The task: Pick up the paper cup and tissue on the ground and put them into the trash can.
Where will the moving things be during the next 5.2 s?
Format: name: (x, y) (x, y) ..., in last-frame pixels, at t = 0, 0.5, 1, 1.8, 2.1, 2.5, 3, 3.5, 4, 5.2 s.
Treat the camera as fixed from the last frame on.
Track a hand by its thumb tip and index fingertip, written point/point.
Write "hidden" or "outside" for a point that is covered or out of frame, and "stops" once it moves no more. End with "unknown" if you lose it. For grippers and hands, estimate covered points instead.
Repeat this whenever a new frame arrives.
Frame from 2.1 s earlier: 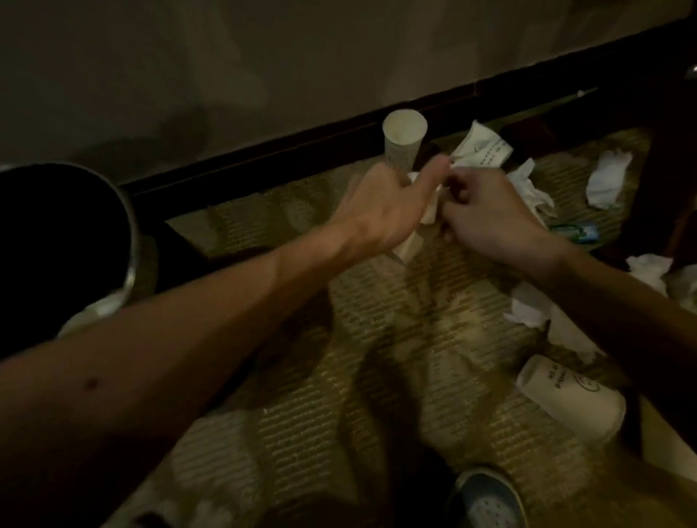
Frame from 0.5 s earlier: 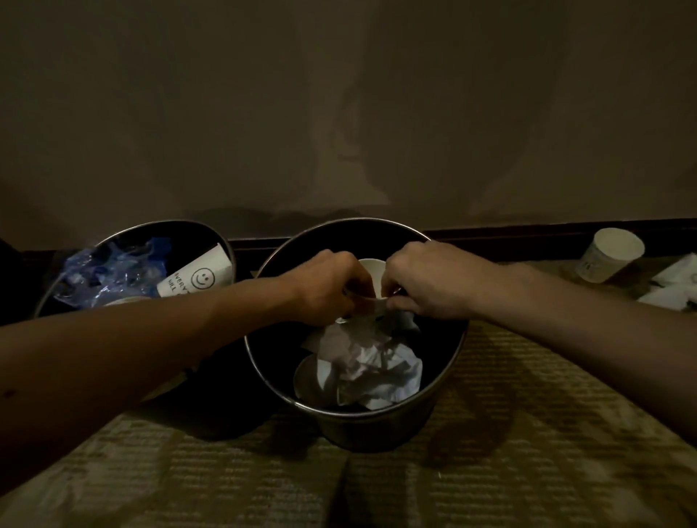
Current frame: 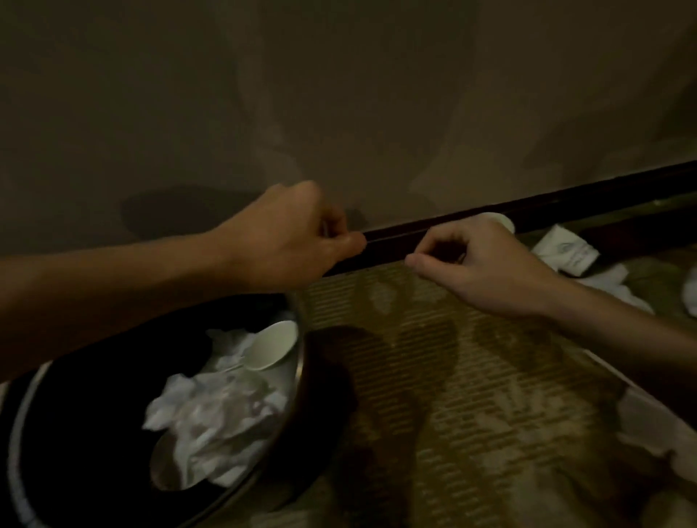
paper cup with food doodles: (498, 223) (495, 233) (513, 269) (653, 301) (623, 292) (616, 286) (598, 270) (527, 285) (573, 286) (651, 289)
large crumpled white tissue wad: (615, 287) (615, 287) (615, 287) (606, 305) (584, 313) (601, 328) (516, 312) (492, 316) (541, 311) (564, 324)
left hand: (369, 232)/(339, 257) (511, 246)/(501, 218) (535, 231)/(520, 252) (591, 283)/(576, 285) (579, 271)/(574, 290) (596, 238)/(630, 279) (507, 265)/(500, 293) (481, 299)/(482, 288) (537, 274)/(547, 290) (559, 291)/(555, 305)
right hand: (400, 256)/(404, 271) (512, 269)/(506, 238) (511, 274)/(532, 251) (653, 293)/(635, 297) (626, 287)/(602, 293) (642, 272)/(580, 273) (616, 259)/(582, 266) (534, 273)/(530, 276) (594, 274)/(553, 288) (642, 282)/(636, 308)

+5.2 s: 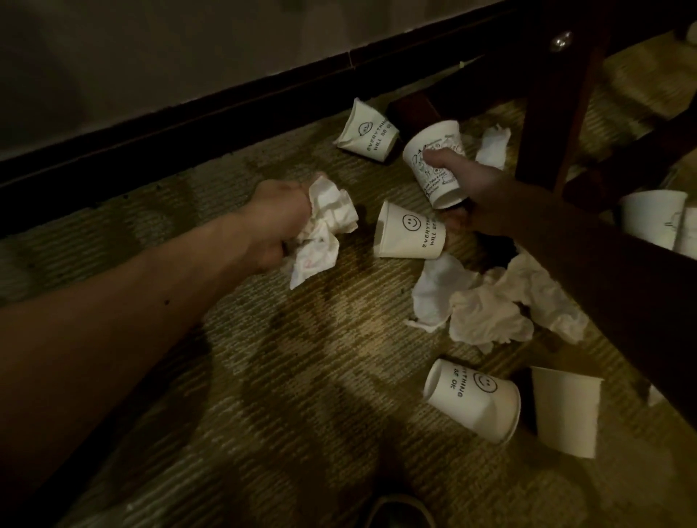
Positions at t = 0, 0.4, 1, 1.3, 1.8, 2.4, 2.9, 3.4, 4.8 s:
paper cup with food doodles: (438, 163) outside hidden hidden hidden hidden hidden outside hidden
large crumpled white tissue wad: (321, 229) (83, 183) outside hidden hidden hidden hidden hidden hidden
bunch of crumpled white tissues: (470, 303) (470, 303) hidden hidden hidden hidden hidden hidden (448, 295)
left hand: (332, 185)/(334, 203) (178, 29)/(211, 113) outside unknown
right hand: (420, 157)/(421, 188) outside/(234, 57) unknown

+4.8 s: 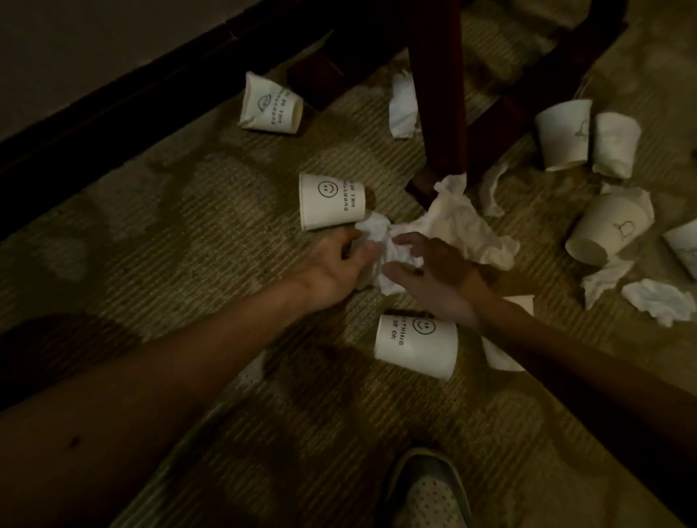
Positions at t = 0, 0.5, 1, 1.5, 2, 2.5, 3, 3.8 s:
bunch of crumpled white tissues: (387, 253) (405, 272) (412, 273) (372, 278) (348, 268) (349, 306) (335, 311) (355, 306)
long crumpled white tissue: (466, 225) (466, 225) (456, 221) (433, 224) (412, 238) (360, 246) (393, 242) (359, 263)
left hand: (378, 240)/(366, 233) (389, 219)/(401, 254) (409, 215)/(419, 236) (373, 199)/(384, 236) (344, 198)/(367, 223) (358, 229)/(375, 251) (364, 261)/(373, 258) (385, 237)/(382, 260)
right hand: (382, 265)/(389, 240) (390, 255)/(396, 254) (463, 224)/(455, 225) (431, 235)/(436, 234) (409, 227)/(413, 225) (367, 226)/(336, 247) (391, 258)/(391, 238) (356, 281)/(367, 270)

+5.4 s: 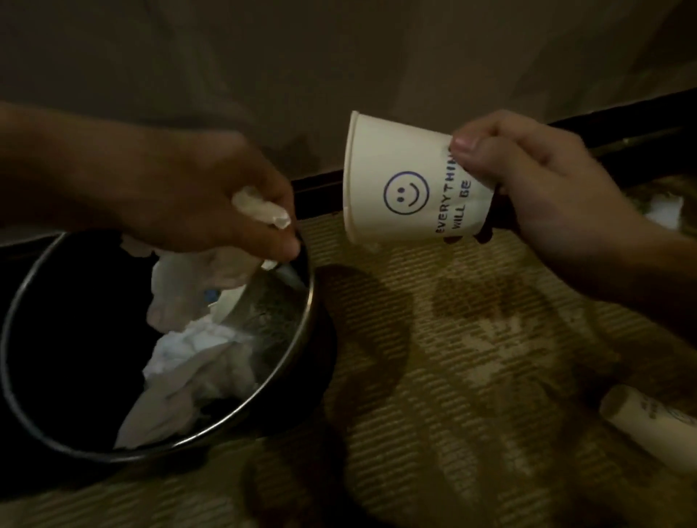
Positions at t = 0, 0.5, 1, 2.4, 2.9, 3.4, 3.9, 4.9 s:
smiley-face paper cup: (416, 182) (223, 222) (184, 392) hidden hidden hidden hidden hidden
smiley-face paper cup: (653, 427) (653, 427) (653, 427) (669, 428) (668, 414) outside (694, 330) outside
right hand: (451, 132)/(443, 165) (221, 177)/(254, 147) (201, 349)/(212, 311) (660, 451)/(687, 405) outside outside outside outside

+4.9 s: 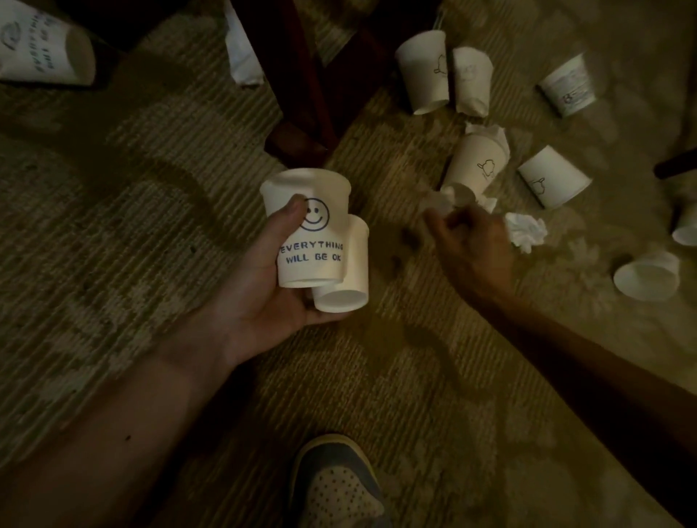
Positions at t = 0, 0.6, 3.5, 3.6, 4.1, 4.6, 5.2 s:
bunch of white tissue scraps: (449, 200) (492, 205) hidden hidden hidden hidden hidden
left hand: (311, 209)/(349, 220) (325, 219)/(357, 232) unknown
right hand: (428, 208)/(439, 226) (478, 212)/(484, 220) unknown

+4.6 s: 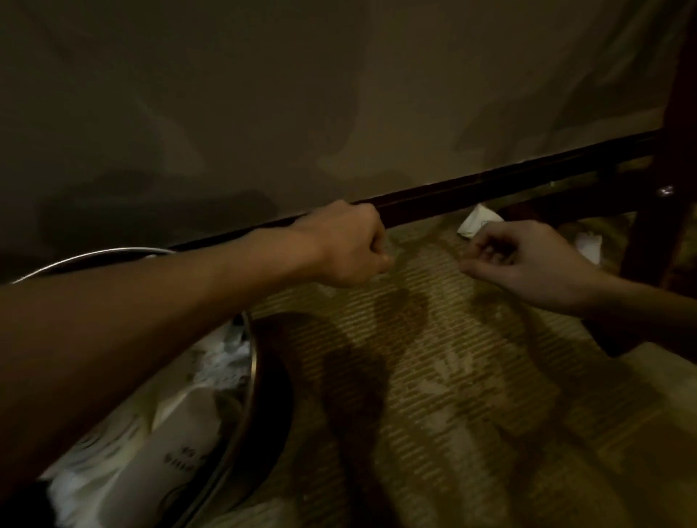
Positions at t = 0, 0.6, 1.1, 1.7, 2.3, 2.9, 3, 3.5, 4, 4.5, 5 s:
crushed smiley-face paper cup: (478, 221) (482, 228) (480, 263) (512, 283) (489, 315) (226, 313) (123, 356) outside (56, 381) (79, 366) hidden
flat white tissue piece: (589, 247) (589, 247) (589, 247) (585, 251) (535, 282) (316, 195) (223, 232) (123, 448) (111, 432) (111, 432) hidden
left hand: (395, 255)/(371, 267) (472, 248)/(463, 229) (488, 240)/(483, 244) (524, 256)/(515, 265) (538, 290)/(525, 268) (294, 195)/(281, 253) (196, 237)/(193, 292) outside/(79, 374) (59, 417)/(103, 308) (276, 274)/(234, 268) outside
right hand: (456, 266)/(465, 267) (488, 251)/(486, 221) (481, 257)/(485, 261) (559, 271)/(562, 278) (543, 247)/(536, 273) (289, 214)/(278, 169) (183, 241)/(180, 203) (134, 449)/(173, 438) (132, 377)/(139, 328) (292, 303)/(318, 316) outside

